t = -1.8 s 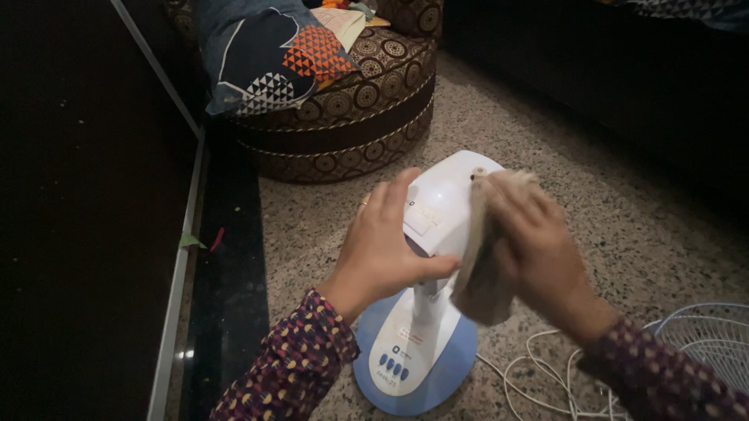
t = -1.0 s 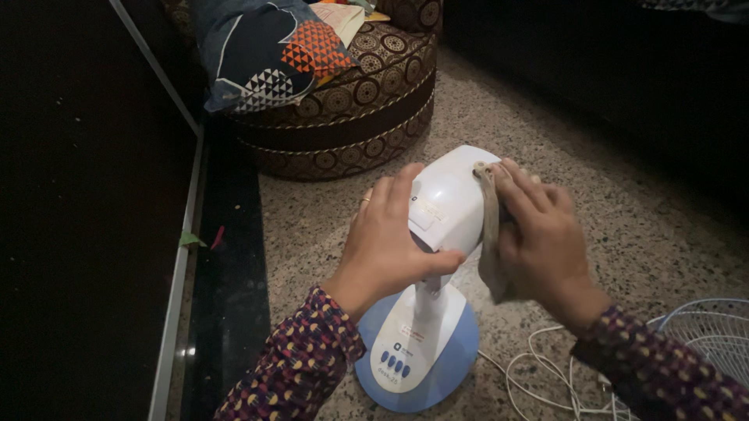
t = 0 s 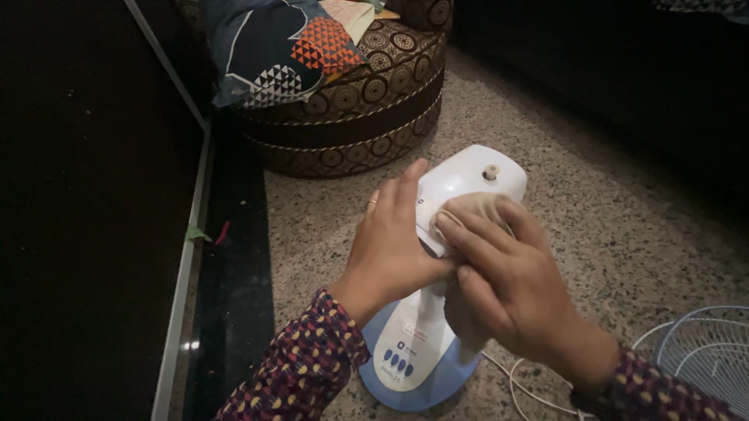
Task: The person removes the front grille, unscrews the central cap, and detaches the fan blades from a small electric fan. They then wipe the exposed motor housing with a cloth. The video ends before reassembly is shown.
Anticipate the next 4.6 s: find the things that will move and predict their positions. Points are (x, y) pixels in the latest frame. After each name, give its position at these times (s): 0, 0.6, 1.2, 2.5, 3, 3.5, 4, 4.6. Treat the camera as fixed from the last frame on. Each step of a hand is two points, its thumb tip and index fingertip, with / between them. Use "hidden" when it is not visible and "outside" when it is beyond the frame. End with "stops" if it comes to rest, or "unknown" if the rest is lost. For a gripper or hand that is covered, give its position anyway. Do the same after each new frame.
beige cloth: (470, 251) (490, 214) (470, 237) (466, 253) (475, 237) (491, 216) (468, 236) (491, 255)
left hand: (458, 264)/(418, 158) (445, 266)/(397, 141) (453, 260)/(398, 137) (460, 261)/(395, 141) (464, 261)/(397, 140) (465, 264)/(395, 142) (456, 258)/(397, 146) (467, 262)/(412, 158)
right hand: (470, 276)/(446, 224) (402, 171)/(407, 160) (451, 253)/(429, 214) (476, 272)/(451, 229) (454, 238)/(426, 209) (412, 176)/(417, 174) (457, 251)/(438, 221) (508, 209)/(500, 187)

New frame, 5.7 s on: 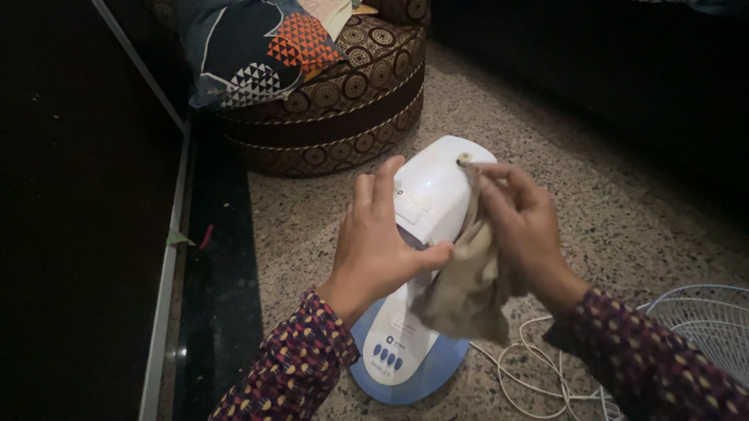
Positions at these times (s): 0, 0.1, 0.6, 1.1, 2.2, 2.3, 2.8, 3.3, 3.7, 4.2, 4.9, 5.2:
beige cloth: (470, 267) (478, 246) (454, 275) (480, 236) (439, 196) (423, 203) (486, 204) (444, 200) (460, 247) (461, 242) (448, 284) (471, 239)
left hand: (446, 251)/(397, 156) (445, 249)/(396, 156) (445, 255)/(399, 153) (447, 245)/(396, 157) (444, 242)/(382, 145) (438, 246)/(383, 147) (443, 256)/(384, 144) (439, 247)/(386, 144) (437, 259)/(381, 141) (445, 260)/(385, 146) (443, 256)/(395, 162) (446, 256)/(393, 161)
right hand: (484, 186)/(476, 180) (492, 167)/(485, 166) (441, 222)/(442, 216) (494, 171)/(496, 179) (426, 219)/(418, 178) (437, 252)/(433, 198) (411, 201)/(395, 178) (423, 241)/(411, 195) (406, 192)/(397, 174) (414, 188)/(406, 167) (449, 312)/(461, 246) (487, 196)/(493, 152)

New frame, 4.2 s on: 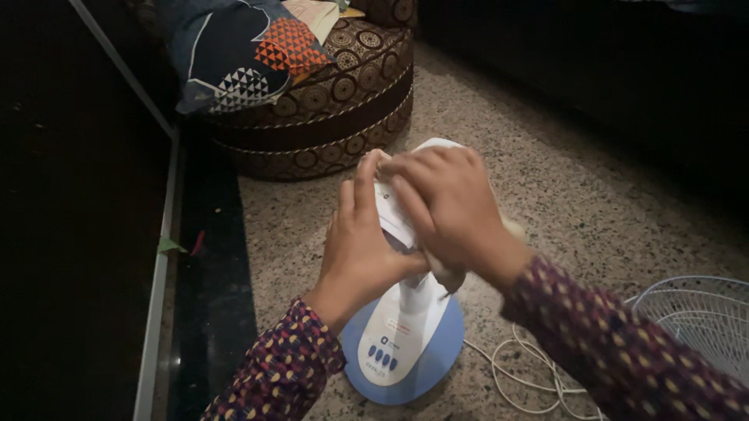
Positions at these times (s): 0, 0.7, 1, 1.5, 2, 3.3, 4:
beige cloth: (451, 240) (439, 283) (461, 237) (450, 304) (445, 346) (373, 235) (352, 199)
white and blue table fan body: (405, 237) (419, 240) (417, 240) (411, 246) (408, 244) (420, 235) (448, 239)
left hand: (436, 259)/(372, 147) (433, 255)/(382, 162) (436, 254)/(380, 162) (444, 270)/(378, 164) (465, 372)/(468, 342) (394, 165)/(405, 156) (304, 111)/(318, 114)
right hand: (402, 187)/(394, 167) (441, 311)/(451, 244) (475, 194)/(480, 149) (447, 271)/(439, 245) (439, 294)/(444, 289) (436, 253)/(474, 128) (510, 233)/(468, 157)

